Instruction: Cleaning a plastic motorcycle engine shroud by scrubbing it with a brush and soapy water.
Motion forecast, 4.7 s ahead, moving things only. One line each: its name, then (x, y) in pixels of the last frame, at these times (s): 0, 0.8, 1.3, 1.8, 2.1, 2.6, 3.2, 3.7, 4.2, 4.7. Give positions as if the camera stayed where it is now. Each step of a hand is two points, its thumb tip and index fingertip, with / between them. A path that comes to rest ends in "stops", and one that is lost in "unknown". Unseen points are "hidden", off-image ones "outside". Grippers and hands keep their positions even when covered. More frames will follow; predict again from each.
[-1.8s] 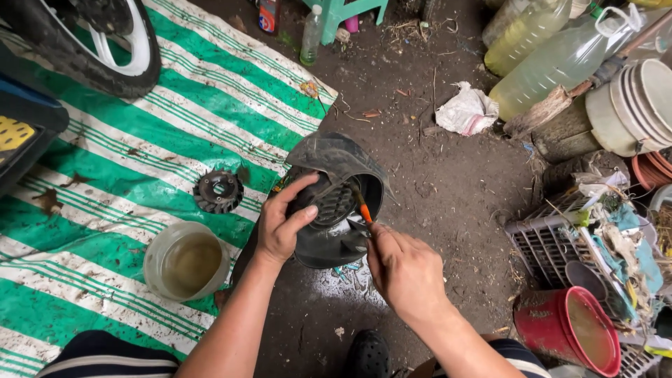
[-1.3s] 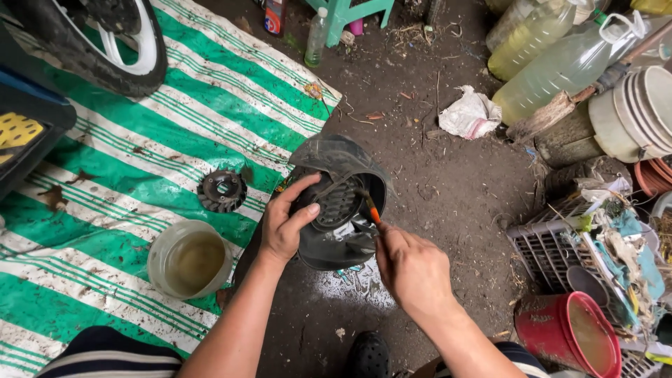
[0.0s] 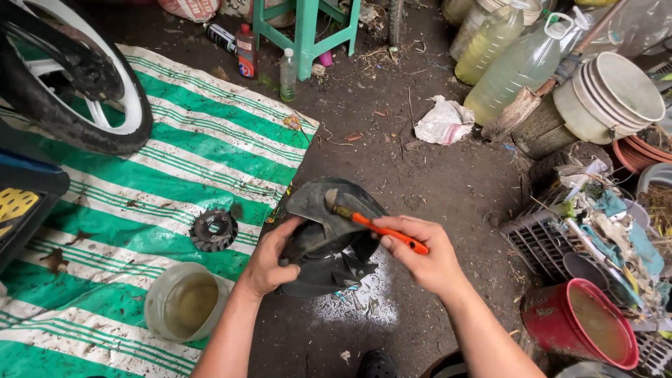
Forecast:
black plastic engine shroud: (329, 235) (338, 255) (338, 245) (328, 239) (310, 230) (320, 239) (320, 237) (319, 241) (319, 243) (316, 249)
orange-handled paintbrush: (378, 228) (393, 209) (377, 209) (344, 222) (351, 262) (347, 268) (341, 277) (370, 242) (342, 273) (377, 227)
left hand: (304, 275)/(312, 215) (293, 274)/(302, 215) (298, 231)/(289, 202) (303, 227)/(304, 225) (298, 218)/(302, 212) (306, 229)/(312, 220) (304, 232)/(312, 222) (303, 227)/(310, 223) (312, 237)/(311, 232) (307, 245)/(310, 231)
right hand: (388, 236)/(380, 222) (414, 217)/(405, 203) (387, 213)/(373, 203) (355, 228)/(352, 213) (352, 266)/(341, 256) (349, 274)/(337, 266) (353, 272)/(340, 272) (368, 255)/(357, 249) (345, 271)/(333, 265) (378, 235)/(367, 231)

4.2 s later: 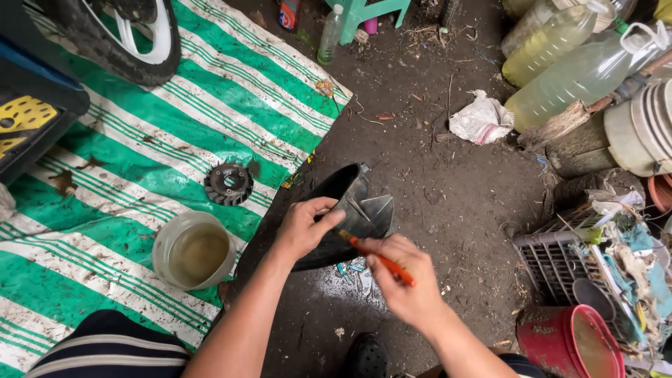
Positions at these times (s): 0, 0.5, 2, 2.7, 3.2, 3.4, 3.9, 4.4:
black plastic engine shroud: (344, 216) (339, 222) (343, 216) (338, 203) (330, 203) (332, 197) (336, 192) (331, 199)
orange-handled paintbrush: (370, 253) (413, 213) (367, 246) (370, 241) (368, 255) (381, 238) (390, 224) (375, 247)
left hand: (340, 209)/(337, 204) (330, 216)/(335, 202) (331, 202)/(335, 188) (334, 204)/(329, 175) (335, 198)/(322, 168) (330, 195)/(318, 167) (334, 201)/(340, 174) (334, 214)/(338, 182)
right hand: (373, 251)/(361, 242) (412, 222)/(401, 215) (367, 258)/(359, 256) (366, 250)/(359, 242) (363, 258)/(356, 253) (375, 251)/(370, 248) (384, 237)/(378, 236) (378, 249)/(371, 248)

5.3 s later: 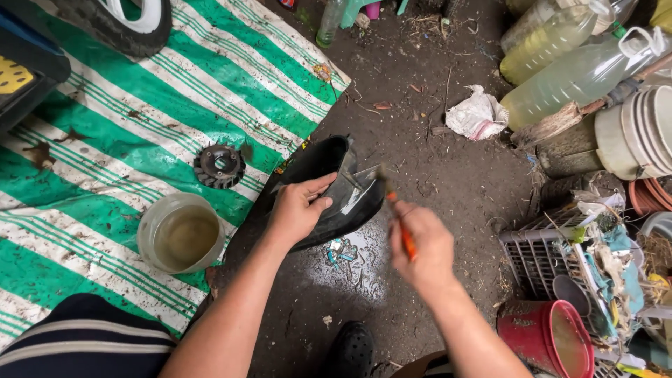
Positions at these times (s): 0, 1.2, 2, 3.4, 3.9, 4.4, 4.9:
black plastic engine shroud: (330, 191) (312, 162) (328, 187) (317, 197) (320, 194) (309, 176) (306, 155)
orange-handled paintbrush: (397, 212) (406, 215) (374, 239) (364, 228) (360, 239) (381, 234) (402, 205)
left hand: (330, 199)/(336, 173) (330, 198)/(350, 181) (330, 200)/(336, 167) (308, 184)/(304, 157) (316, 189)/(309, 156) (327, 198)/(338, 159) (339, 203)/(362, 175)
right hand: (390, 228)/(387, 214) (397, 231)/(394, 224) (375, 239)/(364, 238) (376, 232)/(365, 223) (373, 241)/(360, 234) (369, 241)/(363, 242) (391, 214)/(385, 209)

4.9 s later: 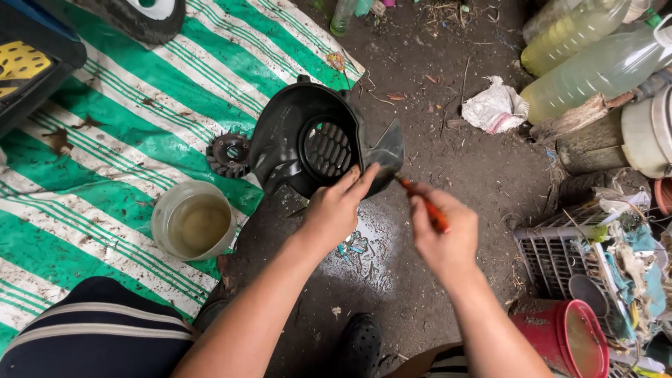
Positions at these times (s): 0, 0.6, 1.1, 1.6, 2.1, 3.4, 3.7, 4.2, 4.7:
black plastic engine shroud: (320, 144) (316, 143) (319, 145) (325, 155) (326, 168) (311, 152) (316, 162) (311, 154) (322, 146)
orange-handled paintbrush: (418, 196) (426, 185) (394, 211) (410, 197) (401, 202) (351, 245) (361, 234) (390, 204) (419, 185)
left hand: (352, 194)/(376, 165) (350, 199)/(372, 178) (350, 199)/(370, 176) (349, 197)/(368, 169) (343, 184)/(346, 146) (337, 176)/(347, 139) (338, 175)/(341, 136) (344, 181)/(354, 144) (354, 196)/(376, 172)
right hand: (406, 205)/(400, 200) (416, 199)/(416, 200) (394, 212)/(389, 208) (396, 192)/(397, 204) (382, 203)/(383, 211) (345, 243)/(348, 241) (354, 229)/(354, 229) (375, 218)/(381, 209) (392, 190)/(398, 191)

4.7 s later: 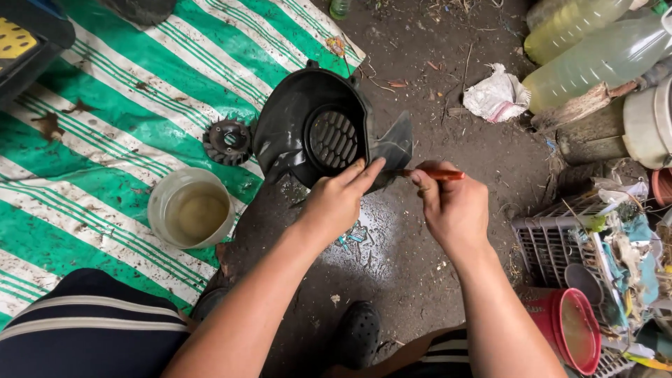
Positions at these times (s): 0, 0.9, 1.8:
black plastic engine shroud: (326, 133) (339, 142) (337, 147)
orange-handled paintbrush: (425, 174) (423, 190) (452, 179)
left hand: (358, 185)/(381, 161) (366, 193)/(391, 169) (357, 199)/(384, 168)
right hand: (398, 180)/(403, 180) (413, 201)/(407, 190) (444, 191)/(432, 185)

